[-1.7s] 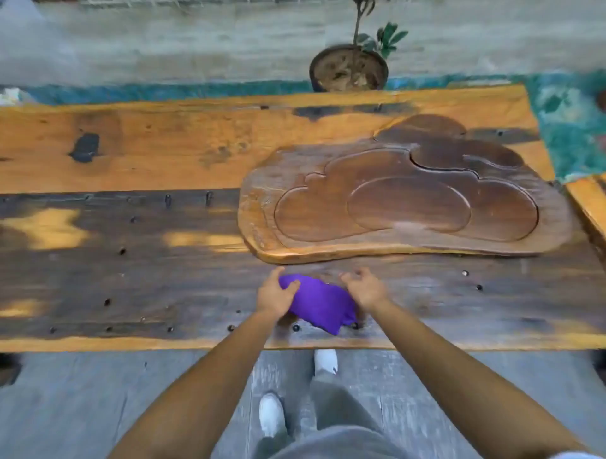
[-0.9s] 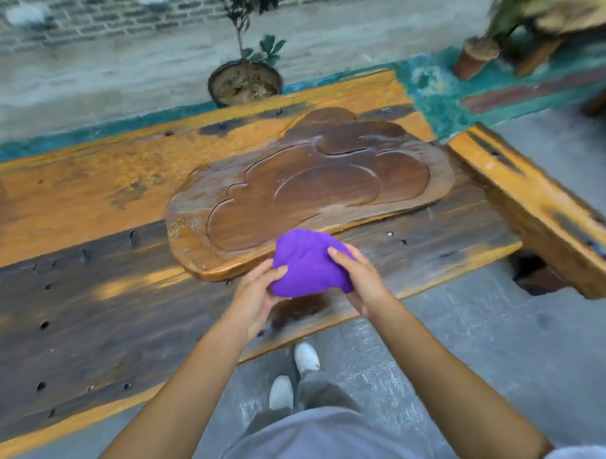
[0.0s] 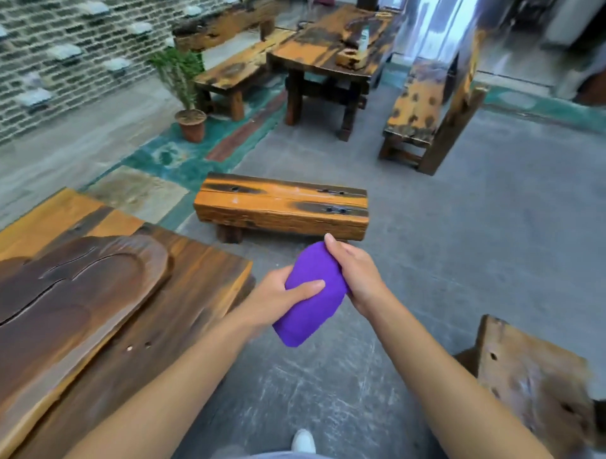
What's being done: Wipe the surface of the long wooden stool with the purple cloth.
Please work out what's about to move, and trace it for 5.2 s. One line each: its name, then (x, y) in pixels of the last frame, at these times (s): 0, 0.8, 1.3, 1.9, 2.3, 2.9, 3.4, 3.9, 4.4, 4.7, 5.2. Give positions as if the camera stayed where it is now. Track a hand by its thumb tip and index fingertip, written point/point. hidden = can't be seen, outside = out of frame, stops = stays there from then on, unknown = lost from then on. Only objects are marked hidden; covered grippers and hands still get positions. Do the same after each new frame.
purple cloth: (312, 295) (404, 149) (383, 129) (324, 132) (326, 146) (337, 169) (315, 199) (342, 203) (318, 202) (341, 200) (256, 188)
left hand: (323, 283)/(320, 279) (394, 138)/(401, 142) (363, 121)/(347, 119) (322, 137)/(307, 139) (339, 154)/(332, 161) (356, 171)/(360, 183) (343, 194)/(354, 206) (353, 193)/(364, 205) (344, 193)/(358, 204) (354, 194)/(364, 202) (285, 180)/(291, 194)
right hand: (322, 240)/(315, 256) (394, 136)/(400, 136) (376, 124)/(373, 123) (328, 133)/(315, 130) (329, 147)/(318, 150) (341, 168)/(333, 172) (316, 198)/(309, 205) (348, 200)/(346, 209) (324, 202)/(316, 208) (346, 197)/(348, 204) (261, 187)/(254, 194)

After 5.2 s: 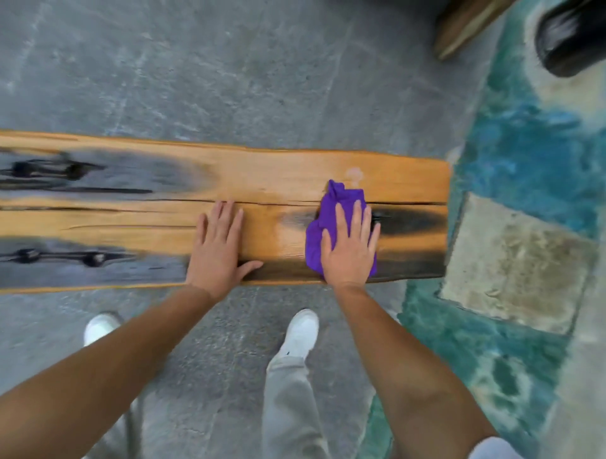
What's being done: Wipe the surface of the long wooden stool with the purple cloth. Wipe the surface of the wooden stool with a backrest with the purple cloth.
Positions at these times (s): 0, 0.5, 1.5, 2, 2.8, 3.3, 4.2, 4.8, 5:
purple cloth: (339, 229) (397, 173) (280, 179) (27, 178) (323, 243) (153, 363) hidden hidden hidden
left hand: (261, 265)/(238, 213) (325, 251)/(297, 203) (151, 262)/(103, 235) (69, 305)/(30, 254) (120, 279)/(83, 253) (83, 268)/(23, 217) unknown
right hand: (328, 233)/(343, 209) (379, 171)/(394, 146) (260, 184)/(274, 153) (1, 193)/outside (317, 253)/(329, 228) (133, 379)/(113, 310) unknown

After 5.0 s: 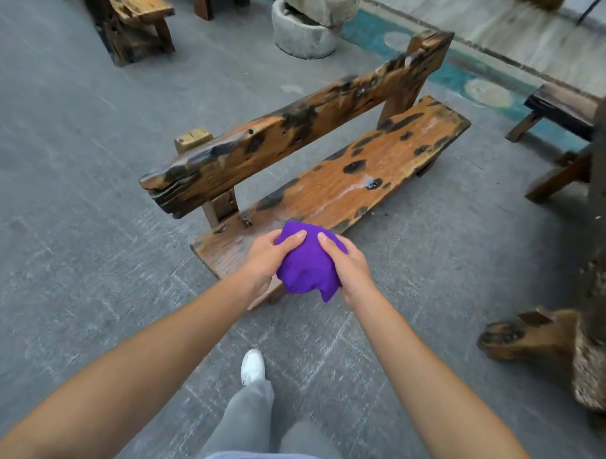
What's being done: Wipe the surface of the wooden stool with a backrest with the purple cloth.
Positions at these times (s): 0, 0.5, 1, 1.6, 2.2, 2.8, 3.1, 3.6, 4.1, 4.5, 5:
purple cloth: (309, 259) (295, 189) (283, 227) (255, 241) (290, 222) (319, 204) (365, 173) (331, 183) (280, 199) (288, 201) (384, 158)
left hand: (303, 233)/(303, 234) (285, 172)/(290, 178) (269, 229)/(263, 231) (280, 257)/(251, 262) (272, 262)/(249, 259) (308, 232)/(288, 227) (346, 201)/(324, 198) (342, 209)/(318, 206) (322, 227)/(296, 222) (321, 217)/(301, 214) (380, 183)/(364, 177)
right hand: (318, 235)/(323, 234) (290, 184)/(292, 170) (278, 221)/(274, 214) (252, 249)/(243, 237) (291, 226)/(283, 217) (319, 207)/(313, 198) (366, 175)/(366, 167) (331, 186)/(325, 177) (278, 206)/(271, 195) (292, 202)/(283, 193) (388, 159)/(388, 150)

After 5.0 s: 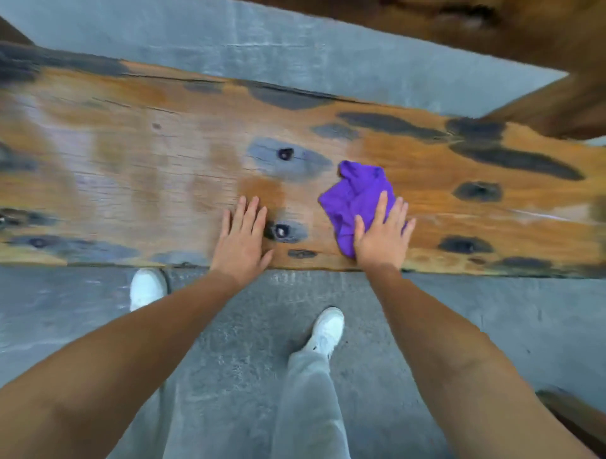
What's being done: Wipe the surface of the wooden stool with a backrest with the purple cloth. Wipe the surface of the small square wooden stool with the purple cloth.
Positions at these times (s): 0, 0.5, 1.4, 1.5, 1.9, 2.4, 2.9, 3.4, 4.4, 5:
purple cloth: (360, 205) (410, 221) (525, 199) (558, 204) outside outside (564, 232) (454, 263) outside outside
left hand: (272, 251)/(260, 207) (349, 257)/(323, 215) (472, 238)/(461, 200) (505, 243)/(494, 205) (530, 239)/(503, 203) (531, 239)/(504, 201) (499, 241)/(480, 209) (448, 269)/(422, 248) outside outside
right hand: (361, 217)/(387, 198) (387, 228)/(406, 202) (518, 211)/(530, 187) (550, 216)/(565, 193) outside (604, 224)/outside (547, 242)/(560, 224) (465, 271)/(447, 255) outside outside

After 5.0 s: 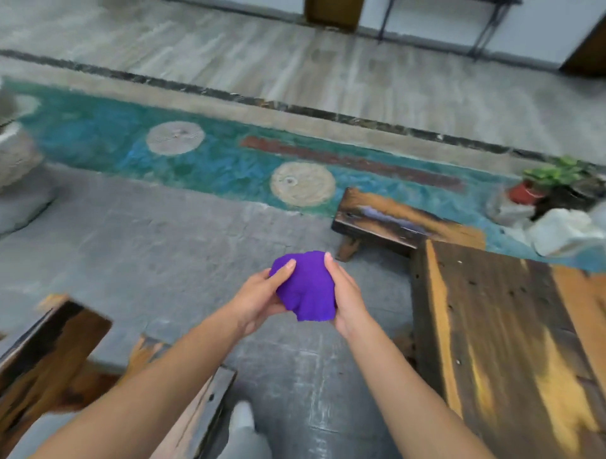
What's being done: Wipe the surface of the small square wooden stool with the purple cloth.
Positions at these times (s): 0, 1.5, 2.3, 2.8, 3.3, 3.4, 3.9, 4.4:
purple cloth: (306, 286) (377, 185) (389, 208) (439, 216) (405, 213) (427, 215) (426, 221) (405, 191)
left hand: (295, 267)/(299, 272) (353, 199)/(350, 193) (367, 224)/(361, 209) (379, 226)/(366, 211) (380, 225)/(365, 212) (376, 227)/(365, 212) (379, 227)/(366, 212) (397, 188)/(397, 189)
right hand: (320, 260)/(312, 263) (374, 196)/(381, 191) (382, 215)/(382, 209) (432, 229)/(439, 225) (397, 221)/(397, 215) (419, 225)/(421, 221) (415, 233)/(422, 227) (399, 195)/(403, 184)

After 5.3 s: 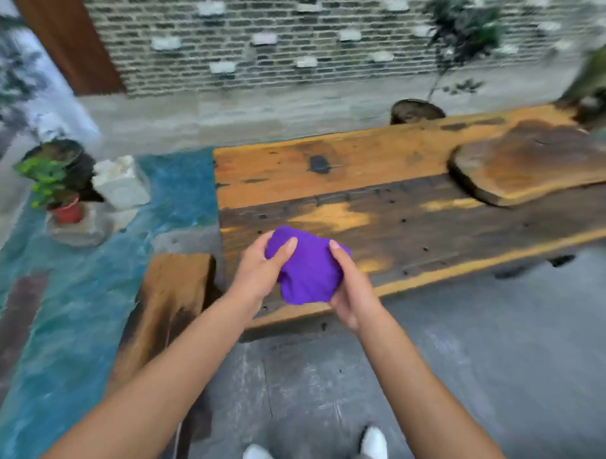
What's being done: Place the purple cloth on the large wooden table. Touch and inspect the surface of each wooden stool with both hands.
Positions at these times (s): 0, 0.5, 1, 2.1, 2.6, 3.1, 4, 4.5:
purple cloth: (307, 267) outside outside (578, 206) (604, 194) hidden hidden hidden
left hand: (295, 241)/(292, 235) (552, 237)/(543, 249) (595, 211)/(588, 213) (550, 210)/(530, 211) (542, 160)/(521, 162) (485, 168)/(458, 156) (230, 345)/(185, 370) outside
right hand: (325, 248)/(313, 252) (597, 245)/(576, 250) outside (571, 208)/(570, 207) (568, 150)/(559, 145) (501, 153)/(479, 134) (220, 317)/(202, 294) (15, 409)/(25, 373)

